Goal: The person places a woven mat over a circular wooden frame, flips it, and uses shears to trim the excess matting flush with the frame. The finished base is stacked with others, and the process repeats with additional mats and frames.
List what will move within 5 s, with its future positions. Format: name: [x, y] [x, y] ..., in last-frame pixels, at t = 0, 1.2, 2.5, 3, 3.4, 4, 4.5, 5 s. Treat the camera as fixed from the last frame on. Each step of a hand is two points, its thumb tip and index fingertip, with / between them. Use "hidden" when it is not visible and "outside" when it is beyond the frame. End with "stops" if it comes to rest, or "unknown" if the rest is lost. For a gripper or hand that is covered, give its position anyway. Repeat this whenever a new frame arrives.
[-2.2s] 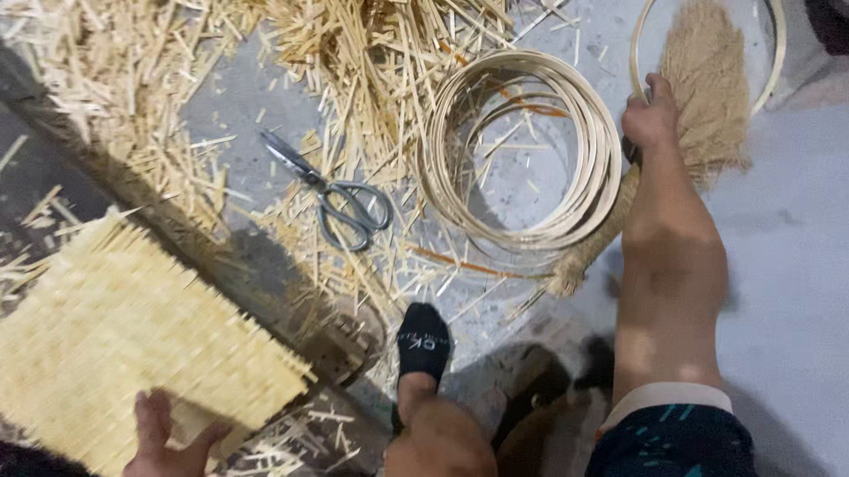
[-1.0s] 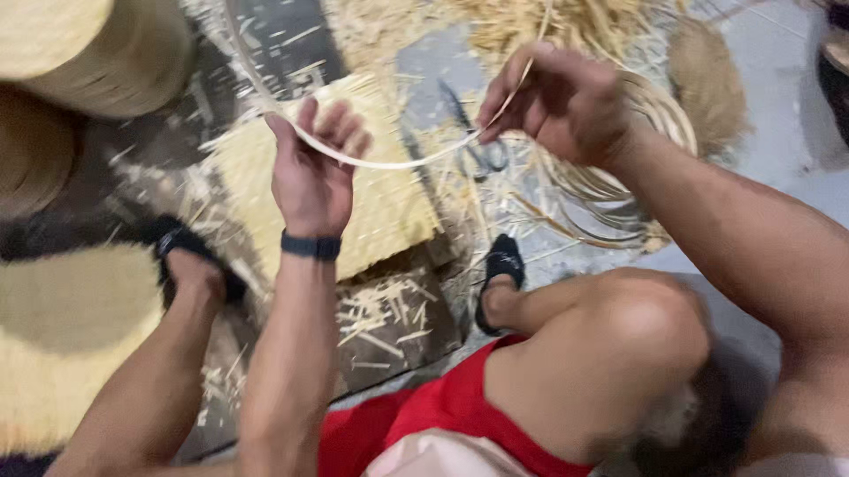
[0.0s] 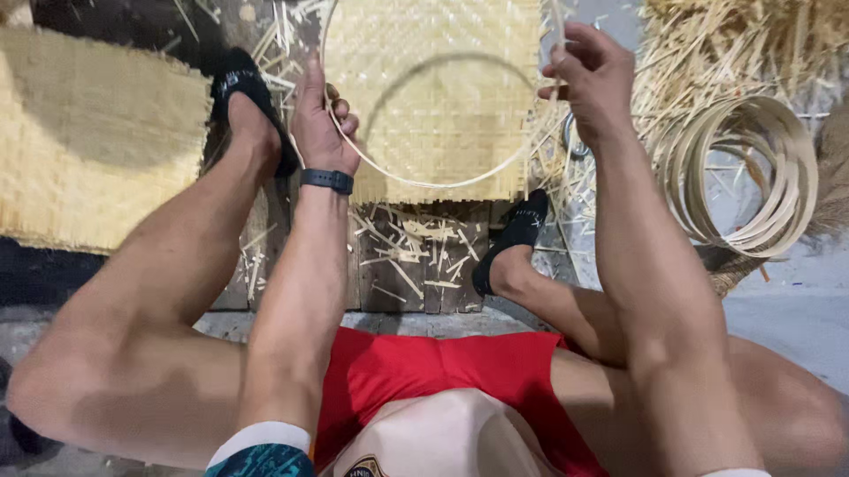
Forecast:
woven bamboo mat: [435, 93] [435, 93] [445, 95] [436, 84] [435, 96] [426, 114] [426, 114] [401, 95]
thin bamboo hoop: [442, 66] [434, 107] [445, 100] [436, 89] [435, 99] [426, 115] [426, 115] [402, 88]
left hand: [313, 64]/[324, 62] [356, 107]/[349, 101] [433, 7]/[423, 18] outside/[431, 18] outside/[414, 24] [329, 19]/[335, 38] [308, 102]/[316, 124] [349, 74]/[357, 89]
right hand: [554, 53]/[558, 23] [513, 86]/[521, 83] [391, 186]/[399, 135] outside/[477, 3] [496, 27]/[492, 59] outside/[579, 13] [526, 140]/[528, 149] [519, 97]/[478, 127]

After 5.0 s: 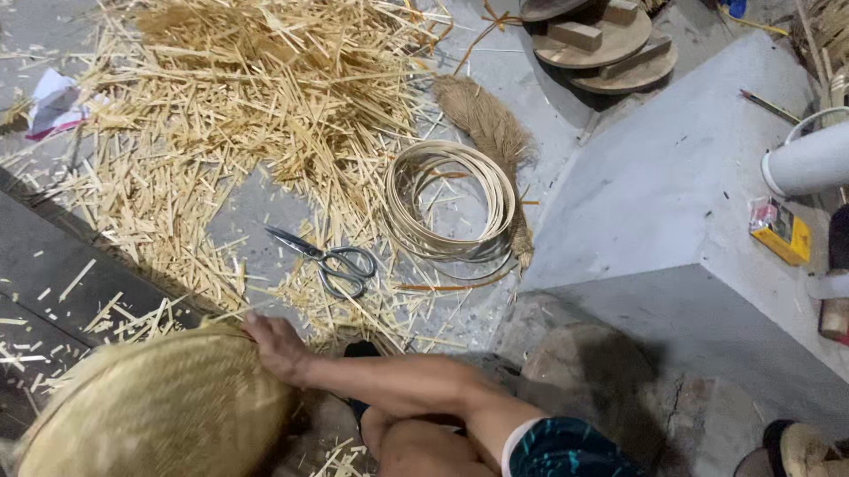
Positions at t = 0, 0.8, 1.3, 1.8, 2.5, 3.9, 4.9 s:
woven bamboo mat: [159, 411] [127, 432] [142, 426] [140, 410] [194, 363] [161, 378] [149, 443]
thin bamboo hoop: [153, 408] [234, 391] [249, 397] [244, 393] [255, 423] [234, 397] [234, 393]
round wooden mold: hidden [240, 390] [255, 396] [253, 392] [259, 423] [242, 396] [244, 391]
metal shears: [328, 261] [328, 261] [328, 261] [327, 240] [303, 323] [296, 300] [255, 303]
left hand: [118, 428]/[141, 423] [233, 423]/[163, 449] [235, 424]/[190, 415] [284, 340]/[202, 369] [315, 388]/[257, 369] [279, 357]/[211, 378] [309, 405]/[260, 369]
right hand: [239, 312]/[247, 347] [240, 377]/[199, 354] [250, 380]/[238, 345] [348, 269]/[348, 235] [346, 321]/[344, 312] [317, 295]/[318, 271] [287, 302]/[297, 274]

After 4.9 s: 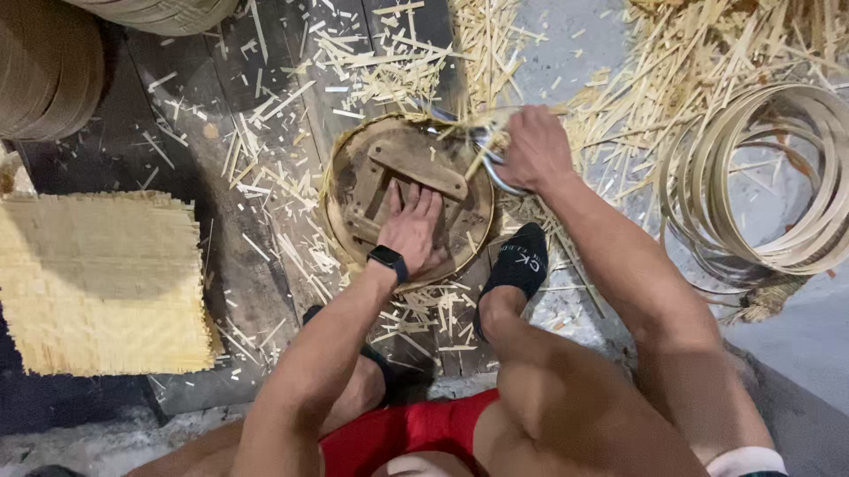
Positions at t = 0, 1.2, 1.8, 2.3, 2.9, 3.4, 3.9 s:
woven bamboo mat: [334, 179] [311, 180] [321, 140] [375, 98] [408, 101] [431, 111] hidden
thin bamboo hoop: [409, 199] [401, 192] [398, 188] [397, 186] [406, 188] [406, 192] [409, 196]
round wooden mold: [409, 199] [402, 192] [398, 188] [398, 186] [407, 188] [406, 192] [409, 196]
metal shears: [475, 135] [498, 151] [470, 133] [486, 137] [514, 154] [495, 140] [471, 132]
left hand: [440, 255]/[432, 193] [448, 235]/[433, 165] [421, 250]/[447, 186] [461, 218]/[419, 172] [458, 242]/[431, 185] [436, 262]/[432, 198] [417, 275]/[434, 217]
right hand: [497, 158]/[527, 141] [510, 162]/[538, 139] [515, 143]/[529, 132] [526, 138]/[527, 133] [521, 171]/[535, 159] [513, 151]/[536, 144] [496, 147]/[517, 125]

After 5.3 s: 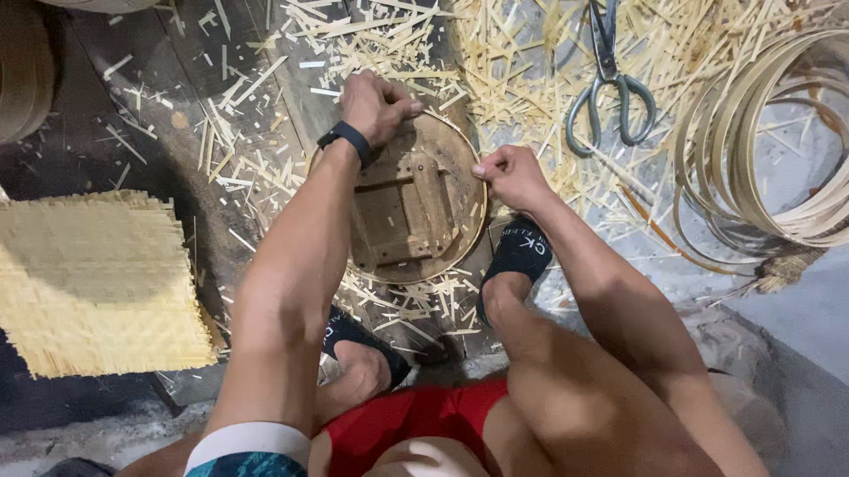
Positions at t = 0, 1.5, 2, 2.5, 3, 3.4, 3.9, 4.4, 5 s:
woven bamboo mat: hidden hidden [385, 91] [327, 115] [381, 121] [389, 102] outside outside hidden
thin bamboo hoop: [398, 196] [402, 147] [397, 96] [327, 115] [381, 121] [389, 102] outside outside hidden
round wooden mold: [402, 199] [401, 152] [442, 138] [454, 167] [422, 152] [395, 139] [359, 121] stops
left hand: [419, 105]/[408, 107] [375, 230]/[368, 230] [338, 185]/[310, 146] [169, 72]/[190, 119] [425, 169]/[406, 141] [429, 233]/[445, 193] outside outside [217, 100]/[225, 65]
right hand: [473, 167]/[482, 171] [487, 168]/[504, 149] [528, 111]/[462, 109] [504, 158]/[448, 167] [496, 205]/[495, 210] [497, 198]/[498, 210] [499, 190]/[492, 192] [499, 190]/[494, 193] [495, 172]/[492, 175]

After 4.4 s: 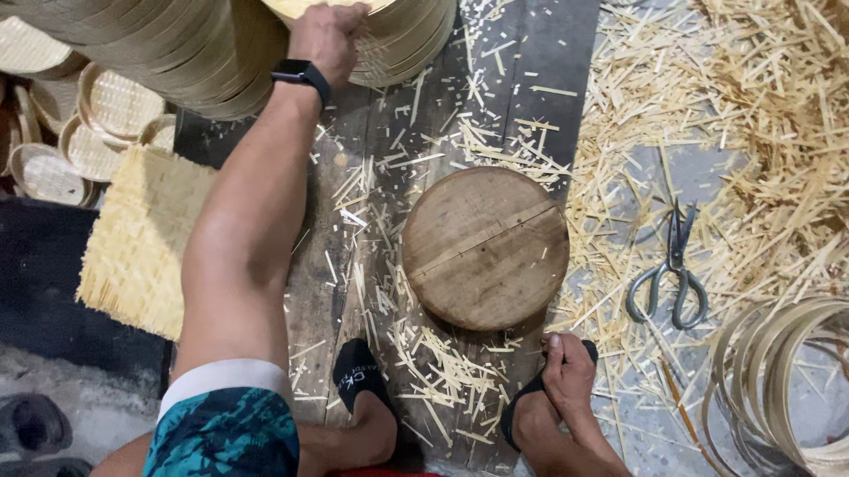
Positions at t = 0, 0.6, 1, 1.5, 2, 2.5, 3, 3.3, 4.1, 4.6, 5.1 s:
woven bamboo mat: [146, 238] [146, 238] [181, 231] [186, 233] [297, 243] [495, 245] [491, 262] [489, 259] [492, 262] [467, 262] [471, 265]
left hand: [353, 22]/[370, 1] [410, 194]/[438, 181] [279, 269]/[232, 242] [247, 226]/[247, 232] [232, 262]/[229, 262] [415, 238]/[393, 229] [410, 259]/[391, 262] [408, 257]/[387, 260] [413, 260]/[381, 237] [460, 356]/[456, 276] [469, 349]/[458, 271]
right hand: [556, 337]/[548, 338] [557, 321]/[551, 322] [558, 317]/[550, 320] [557, 316]/[548, 319] [579, 314]/[589, 290] [564, 270]/[571, 273] [558, 293]/[589, 283] [476, 318]/[483, 275] [478, 320]/[487, 277] [743, 379]/[784, 384] outside

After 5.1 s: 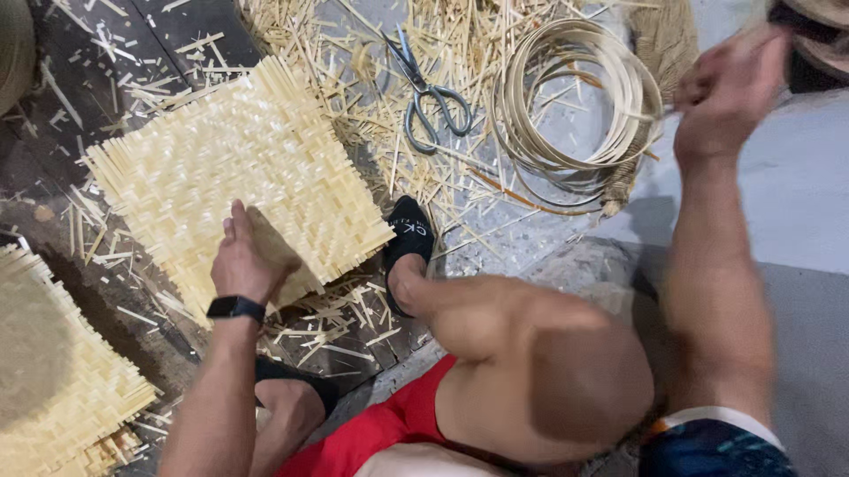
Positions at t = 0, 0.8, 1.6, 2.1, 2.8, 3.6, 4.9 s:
woven bamboo mat: [239, 188] [219, 206] [219, 206] [219, 206] [219, 206] [219, 206] [212, 166]
thin bamboo hoop: [696, 66] [255, 136] [204, 103] [248, 173] [261, 197] [256, 207] [262, 189]
left hand: [296, 256]/[229, 202] outside/[35, 163] [7, 175]/[49, 181] [152, 218]/[140, 211] [192, 239]/[178, 244] [182, 242]/[180, 243] [195, 98]/[203, 127]
right hand: [718, 54]/[702, 72] outside/[315, 7] [369, 32]/[346, 1] [328, 121]/[324, 101] [331, 143]/[331, 135] [330, 151]/[334, 138] [213, 87]/[226, 95]

